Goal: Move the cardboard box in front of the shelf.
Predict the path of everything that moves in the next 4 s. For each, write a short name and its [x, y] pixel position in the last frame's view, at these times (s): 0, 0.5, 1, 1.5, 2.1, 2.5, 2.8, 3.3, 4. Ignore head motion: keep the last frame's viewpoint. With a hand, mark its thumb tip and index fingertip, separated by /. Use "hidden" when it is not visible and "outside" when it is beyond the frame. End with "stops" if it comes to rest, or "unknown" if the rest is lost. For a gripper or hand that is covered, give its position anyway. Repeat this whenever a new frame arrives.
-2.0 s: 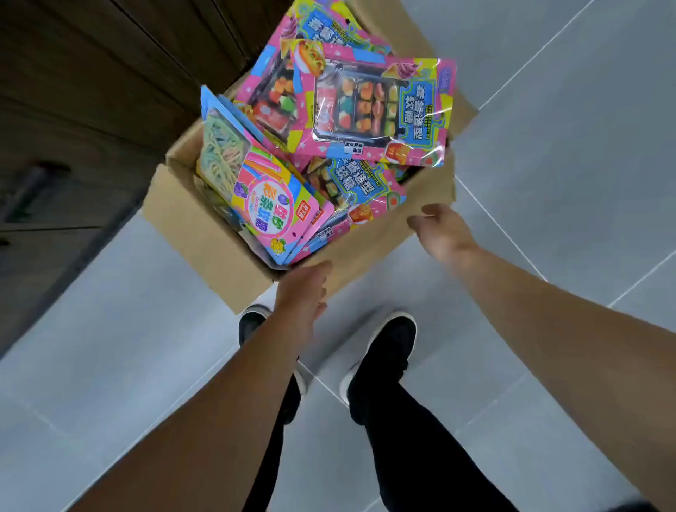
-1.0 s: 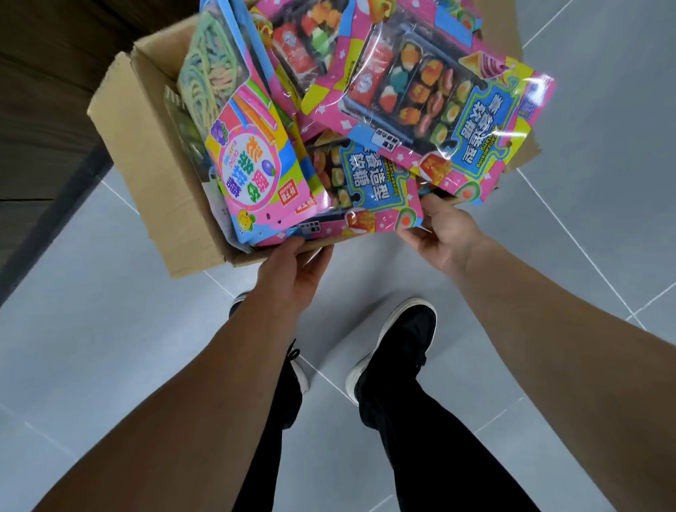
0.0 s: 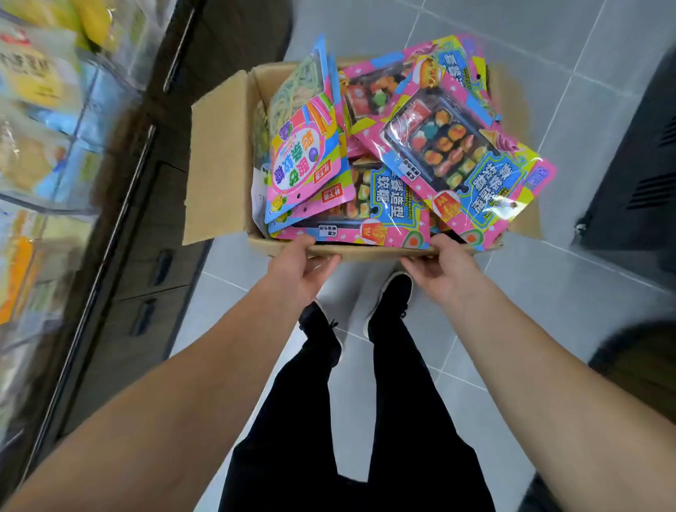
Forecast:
open cardboard box: [364, 160] outside outside outside outside outside outside outside outside
left hand: [320, 240]/[322, 245] [431, 129]/[431, 142] outside outside outside outside outside outside outside
right hand: [419, 241]/[417, 239] [613, 151]/[619, 155] outside outside outside outside outside outside outside

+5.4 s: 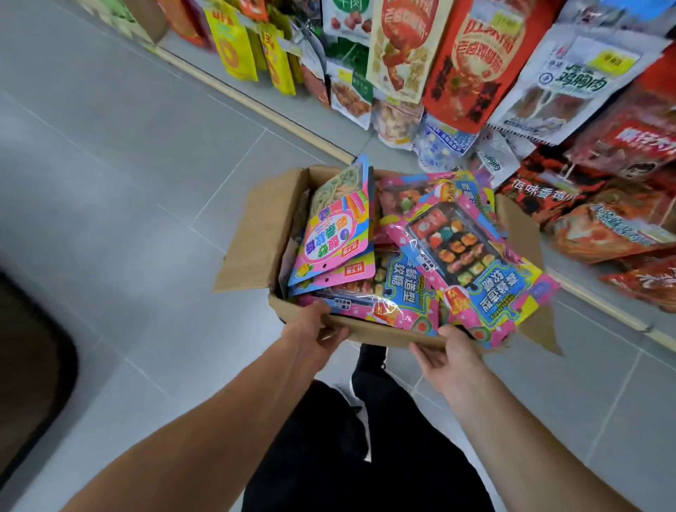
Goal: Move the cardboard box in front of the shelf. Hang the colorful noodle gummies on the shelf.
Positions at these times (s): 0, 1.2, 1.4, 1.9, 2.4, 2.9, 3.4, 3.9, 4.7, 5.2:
open cardboard box: [386, 259] [370, 239] [372, 244] [391, 244] [402, 246] [403, 252] stops
colorful noodle gummy packs: [336, 222] [336, 222] [336, 222] [336, 222] [336, 222] [336, 222] [368, 211] [358, 177] [348, 76] outside
left hand: [337, 308]/[329, 315] [331, 252]/[329, 256] [334, 258]/[333, 260] [353, 261]/[352, 261] [366, 265]/[362, 268] [355, 237]/[355, 241] [357, 224]/[356, 239] [353, 184]/[355, 178] [336, 8]/[332, 12] outside
right hand: [432, 326]/[426, 330] [373, 276]/[374, 277] [373, 282]/[374, 282] [387, 287]/[390, 284] [400, 283]/[399, 284] [384, 236]/[384, 241] [370, 224]/[370, 223] [371, 212]/[374, 219] [358, 107]/[365, 95] outside

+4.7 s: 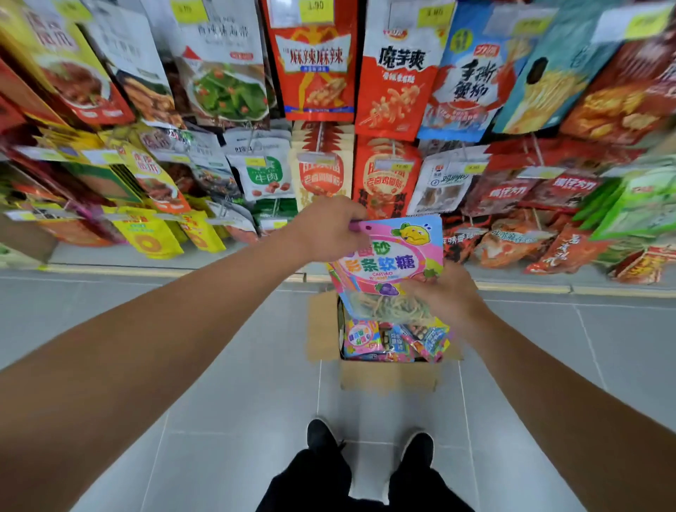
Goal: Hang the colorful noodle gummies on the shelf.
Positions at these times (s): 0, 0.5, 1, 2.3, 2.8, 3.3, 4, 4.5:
colorful noodle gummy packs: [389, 269] [621, 212] outside outside outside outside outside outside
left hand: [370, 239]/[358, 237] [585, 221]/[584, 211] outside outside outside outside outside outside
right hand: [400, 283]/[401, 273] [652, 230]/[654, 208] outside outside outside outside outside outside

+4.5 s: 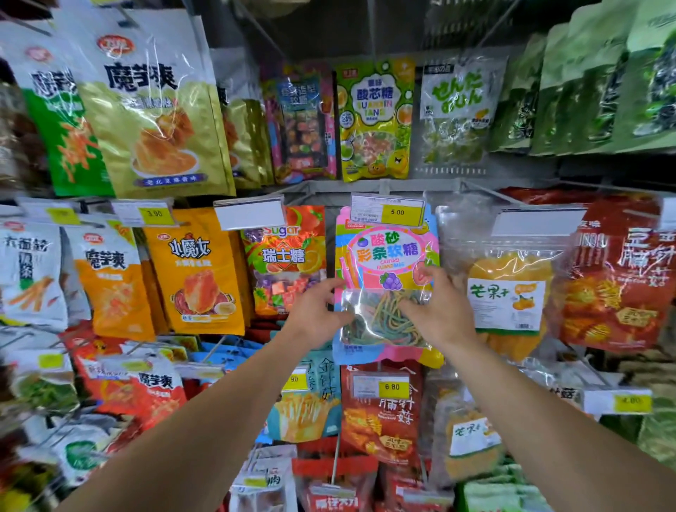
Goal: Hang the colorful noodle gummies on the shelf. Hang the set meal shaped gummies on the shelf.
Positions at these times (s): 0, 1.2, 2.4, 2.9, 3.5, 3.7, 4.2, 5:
colorful noodle gummy packs: [386, 285] [404, 263] stops
left hand: [353, 314]/[347, 281] outside outside outside outside outside outside outside
right hand: [401, 299]/[419, 269] outside outside outside outside outside outside outside

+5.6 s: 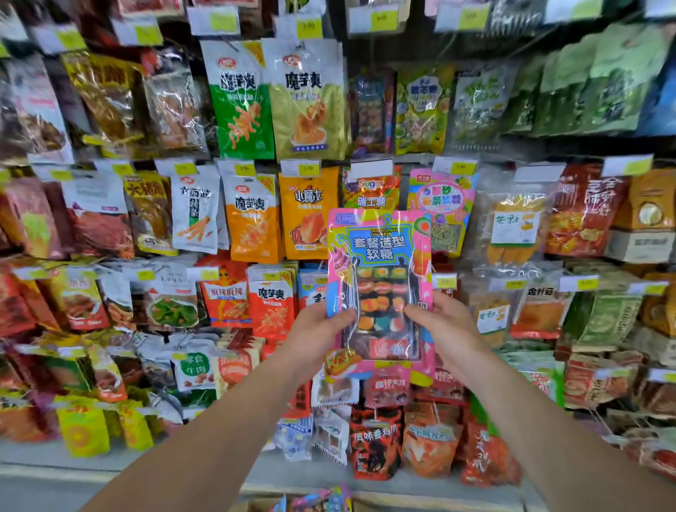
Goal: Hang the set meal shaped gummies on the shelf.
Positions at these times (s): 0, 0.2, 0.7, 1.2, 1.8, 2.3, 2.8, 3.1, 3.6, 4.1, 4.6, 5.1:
pink set meal gummy pack: [380, 296] [381, 252] [374, 178] [361, 135] [360, 124] [367, 115] [363, 114] [366, 113] [369, 110] [376, 104] [376, 104] hidden
white and yellow price tag: [373, 19] [373, 19] [373, 19] [373, 19] [370, 10] [368, 3] [373, 17] [373, 17] [373, 17] [373, 17] hidden hidden
left hand: [355, 312]/[357, 317] [354, 259]/[357, 267] [343, 145]/[334, 160] [348, 90]/[340, 105] [355, 90]/[352, 92] [362, 69]/[354, 78] [369, 68]/[352, 89] [365, 75]/[350, 98] [360, 109]/[351, 87] [354, 127]/[342, 107] [338, 251]/[335, 239] [325, 388]/[323, 380]
right hand: [404, 308]/[405, 301] [400, 258]/[398, 249] [377, 169]/[375, 167] [377, 70]/[391, 39] [397, 20]/outside outside/[384, 0] [398, 51]/[402, 11] [383, 107]/[404, 71] [383, 105]/[395, 95] [377, 130]/[394, 109] [353, 258]/[363, 239] [348, 413]/[354, 401]

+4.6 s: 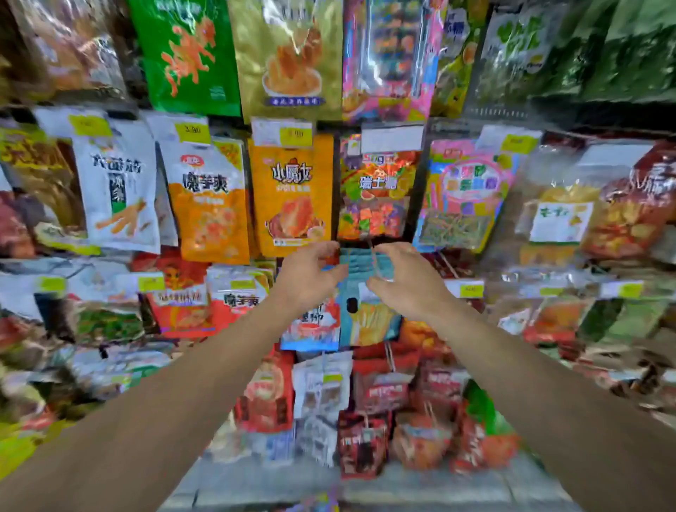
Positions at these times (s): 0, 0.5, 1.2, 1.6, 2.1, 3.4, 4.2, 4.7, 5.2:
pink set meal gummy pack: hidden outside outside outside outside outside [340, 435] [384, 274] [354, 142]
left hand: [345, 267]/[339, 246] [323, 444]/[317, 428] outside outside outside outside [322, 440]/[322, 430] [370, 259]/[357, 261] [333, 109]/[332, 115]
right hand: [367, 278]/[378, 246] [355, 476]/[358, 450] outside outside outside outside [365, 439]/[361, 426] [425, 278]/[418, 268] [391, 147]/[391, 142]

